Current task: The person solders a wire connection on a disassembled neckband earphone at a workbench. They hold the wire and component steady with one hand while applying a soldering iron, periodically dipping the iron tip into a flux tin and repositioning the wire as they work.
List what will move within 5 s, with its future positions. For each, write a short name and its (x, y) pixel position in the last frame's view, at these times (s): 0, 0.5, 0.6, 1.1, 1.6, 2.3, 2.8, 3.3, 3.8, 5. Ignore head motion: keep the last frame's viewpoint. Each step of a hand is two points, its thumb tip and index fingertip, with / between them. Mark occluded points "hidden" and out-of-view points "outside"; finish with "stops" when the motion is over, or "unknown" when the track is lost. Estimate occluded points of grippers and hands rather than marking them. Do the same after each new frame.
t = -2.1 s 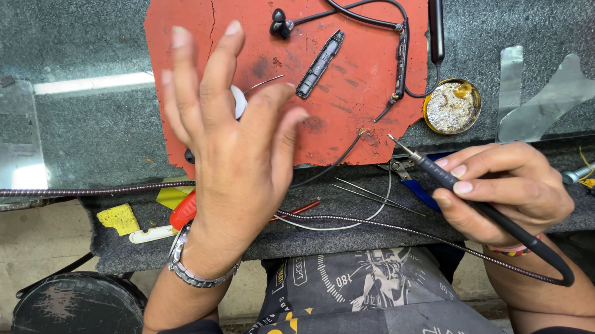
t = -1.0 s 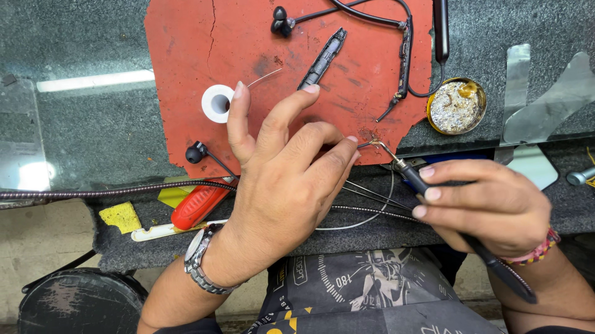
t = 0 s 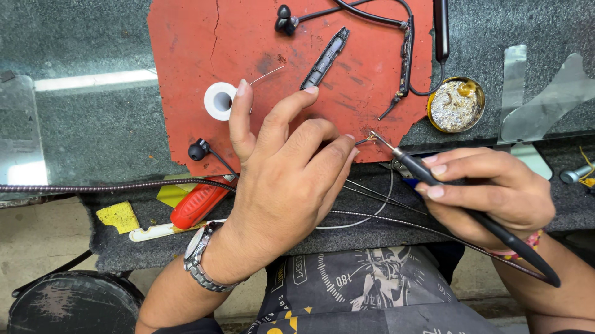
black soldering iron: (446, 189) (435, 197) (432, 200) (445, 202) (453, 175) (446, 180) (451, 179) (463, 171) (450, 168) (450, 178)
black earbud with stripped wire: (205, 149) (203, 151) (206, 153) (211, 157) (208, 151) (212, 145) (214, 139) stops
right hand: (422, 187)/(438, 186) (424, 199)/(421, 196) (430, 209)/(419, 201) (442, 211)/(443, 207) (442, 178)/(455, 173) (427, 185)/(449, 184) (434, 181)/(459, 180) (451, 177)/(479, 177) (443, 183)/(462, 181) (457, 196)/(456, 189)

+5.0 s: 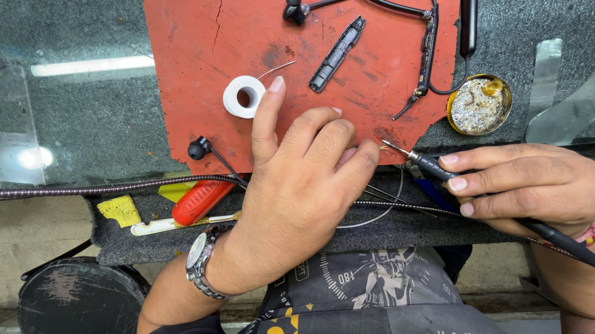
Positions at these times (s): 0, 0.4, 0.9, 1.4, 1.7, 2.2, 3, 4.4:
black soldering iron: (470, 190) (470, 191) (471, 195) (471, 195) (477, 192) (529, 177) (470, 171) (468, 175)
left hand: (355, 166)/(364, 151) (355, 167)/(364, 154) (359, 168)/(361, 154) (357, 168)/(366, 150) (351, 167)/(359, 152) (368, 163)/(371, 152) (368, 174)/(374, 157) (367, 172)/(362, 161)
right hand: (476, 211)/(476, 203) (492, 205)/(478, 197) (485, 214)/(478, 206) (474, 214)/(477, 210) (476, 207)/(489, 205) (494, 193)/(525, 185) (430, 203)/(453, 188) (426, 198)/(454, 190)

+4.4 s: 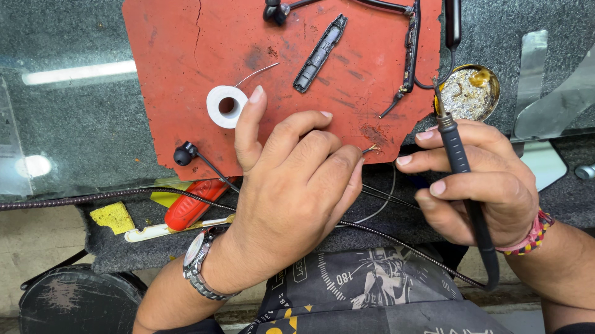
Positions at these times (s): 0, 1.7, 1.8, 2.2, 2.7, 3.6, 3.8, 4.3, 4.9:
black soldering iron: (460, 167) (458, 195) (454, 196) (455, 194) (453, 195) (458, 192) (458, 194) (452, 196) (453, 193)
right hand: (419, 192)/(447, 183) (436, 210)/(447, 209) (434, 210)/(445, 208) (432, 206)/(446, 207) (429, 206)/(443, 204) (438, 208)/(453, 203) (437, 211)/(450, 206) (436, 209)/(446, 205) (430, 203)/(444, 205)

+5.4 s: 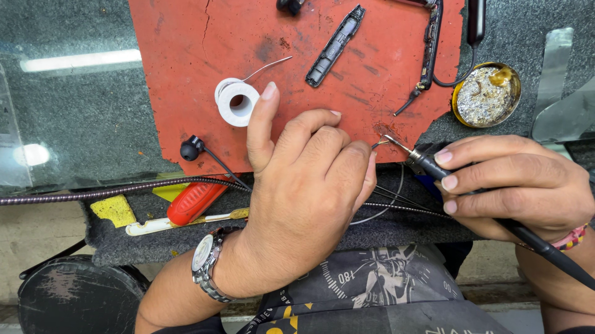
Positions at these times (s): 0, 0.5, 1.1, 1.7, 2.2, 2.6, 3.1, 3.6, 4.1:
black soldering iron: (465, 192) (465, 193) (472, 192) (486, 190) (460, 208) (504, 176) (477, 180) (464, 206) (456, 219)
black earbud with stripped wire: (199, 148) (199, 148) (194, 146) (186, 144) (190, 145) stops
right hand: (439, 201)/(454, 201) (437, 200)/(454, 201) (444, 195)/(462, 201) (454, 181)/(493, 179) (449, 227)/(445, 216) (490, 180)/(521, 171) (480, 180)/(486, 181) (443, 208)/(464, 210) (445, 219)/(446, 223)

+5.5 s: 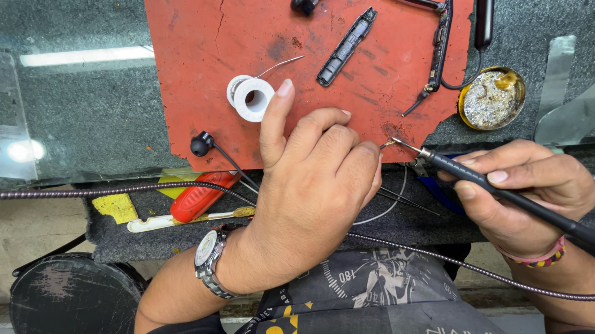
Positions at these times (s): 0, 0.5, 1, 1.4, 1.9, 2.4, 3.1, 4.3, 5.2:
black soldering iron: (482, 182) (478, 183) (475, 183) (472, 183) (492, 180) (478, 190) (467, 193) (441, 194) (493, 185)
right hand: (464, 184)/(502, 173) (461, 187)/(494, 177) (456, 184)/(489, 180) (456, 185)/(488, 179) (475, 181)/(511, 174) (458, 193)/(498, 182) (445, 199)/(484, 190) (424, 194)/(436, 205) (485, 186)/(515, 179)

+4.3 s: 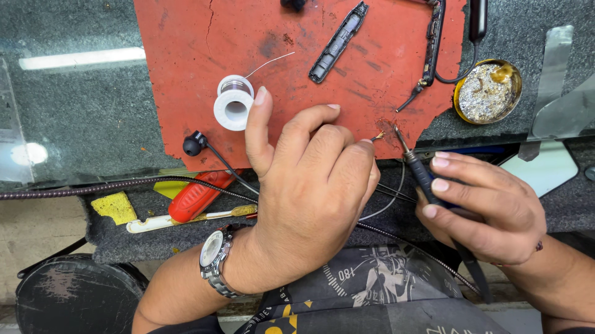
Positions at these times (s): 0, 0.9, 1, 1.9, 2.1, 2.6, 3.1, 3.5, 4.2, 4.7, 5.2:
black soldering iron: (435, 195) (488, 184) (491, 182) (471, 177) (468, 177) (475, 182) (464, 186) (464, 188) (461, 190) (458, 190) (509, 184)
right hand: (418, 195)/(429, 205) (480, 186)/(510, 179) (488, 184)/(514, 174) (463, 178)/(487, 175) (461, 180)/(484, 175) (466, 184)/(492, 177) (451, 190)/(484, 179) (453, 191)/(489, 178) (449, 191)/(483, 179) (447, 194)/(480, 183) (500, 208)/(523, 186)

